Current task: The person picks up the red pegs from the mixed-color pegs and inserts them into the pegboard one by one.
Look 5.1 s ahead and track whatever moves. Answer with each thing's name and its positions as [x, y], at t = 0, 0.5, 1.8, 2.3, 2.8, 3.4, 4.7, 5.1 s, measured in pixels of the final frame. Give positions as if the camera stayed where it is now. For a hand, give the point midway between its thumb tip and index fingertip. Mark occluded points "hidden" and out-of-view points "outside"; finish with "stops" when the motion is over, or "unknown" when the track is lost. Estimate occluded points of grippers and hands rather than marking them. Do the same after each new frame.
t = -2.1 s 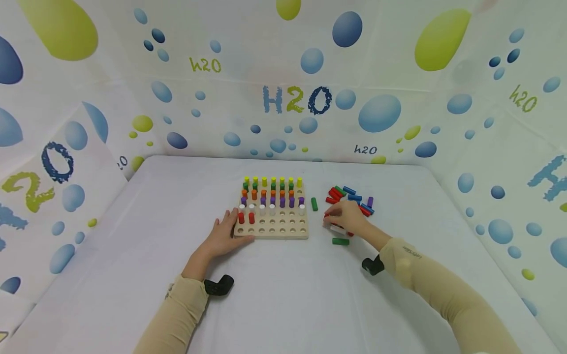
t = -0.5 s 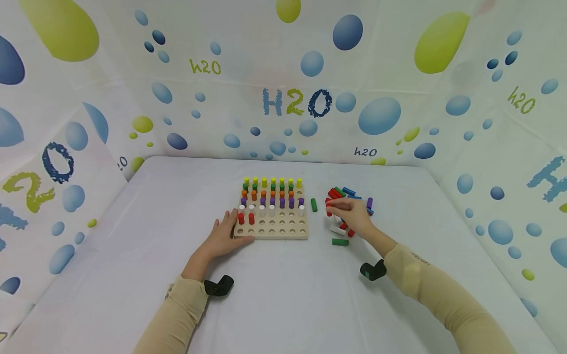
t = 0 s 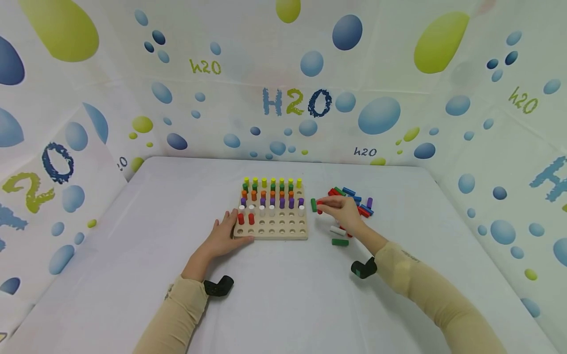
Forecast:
red wooden peg: [319, 208] [308, 208] [282, 208] [270, 211] [263, 216] stops
right hand: [311, 204] [300, 204] [274, 203] [262, 205] [254, 210] [254, 213] [256, 213] [262, 212]

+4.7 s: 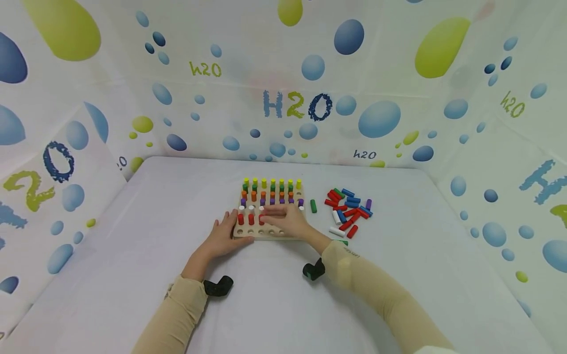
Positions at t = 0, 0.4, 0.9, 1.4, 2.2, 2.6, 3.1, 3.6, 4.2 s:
right hand: [256, 213] [262, 212] [273, 207] [283, 203] [302, 196] [311, 193] [319, 191] [321, 192] [318, 197]

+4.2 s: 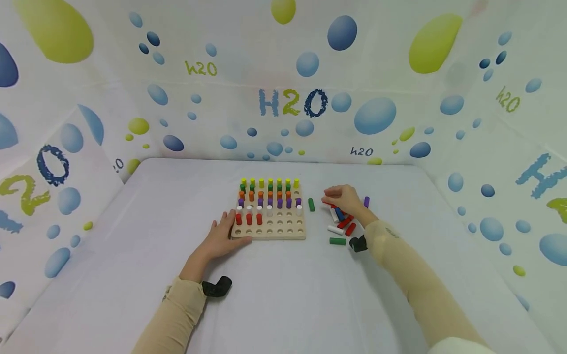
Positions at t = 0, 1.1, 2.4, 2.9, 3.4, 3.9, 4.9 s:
red wooden peg: [328, 202] [327, 200] [332, 199] [332, 198] [326, 197] [310, 198] [285, 197]
right hand: [316, 195] [316, 204] [324, 196] [324, 193] [319, 192] [303, 192] [278, 193]

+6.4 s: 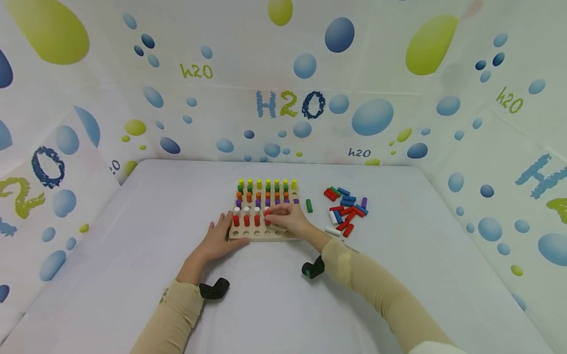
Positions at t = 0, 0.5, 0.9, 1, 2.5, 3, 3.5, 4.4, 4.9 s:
right hand: [259, 214] [260, 216] [259, 216] [259, 216] [269, 212] [281, 203] [296, 194] [315, 191] [321, 190]

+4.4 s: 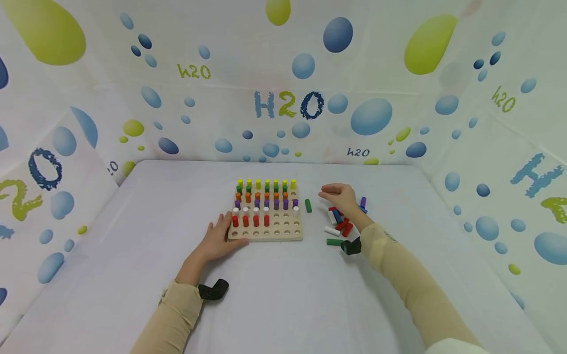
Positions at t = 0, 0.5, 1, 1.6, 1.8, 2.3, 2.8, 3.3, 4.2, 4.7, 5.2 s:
red wooden peg: [328, 196] [328, 196] [328, 196] [327, 196] [325, 194] [324, 194] [328, 194] [331, 194] [321, 193] [311, 195] [298, 198]
right hand: [314, 191] [320, 190] [318, 189] [317, 194] [316, 196] [315, 199] [318, 192] [322, 188] [314, 187] [304, 188] [291, 192]

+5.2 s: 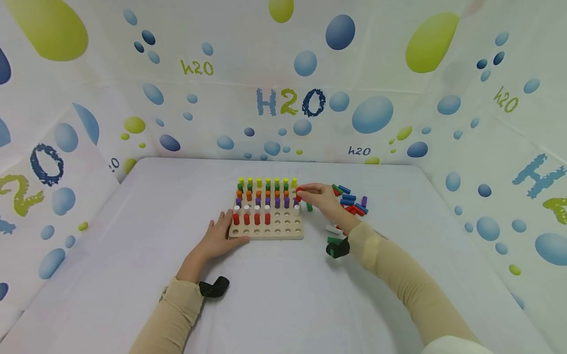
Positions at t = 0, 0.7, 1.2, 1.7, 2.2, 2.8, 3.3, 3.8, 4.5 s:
red wooden peg: [299, 196] [283, 203] [278, 210] [277, 217] stops
right hand: [292, 190] [277, 198] [271, 205] [270, 213] [270, 215] [270, 215] [275, 213] [288, 203] [304, 195]

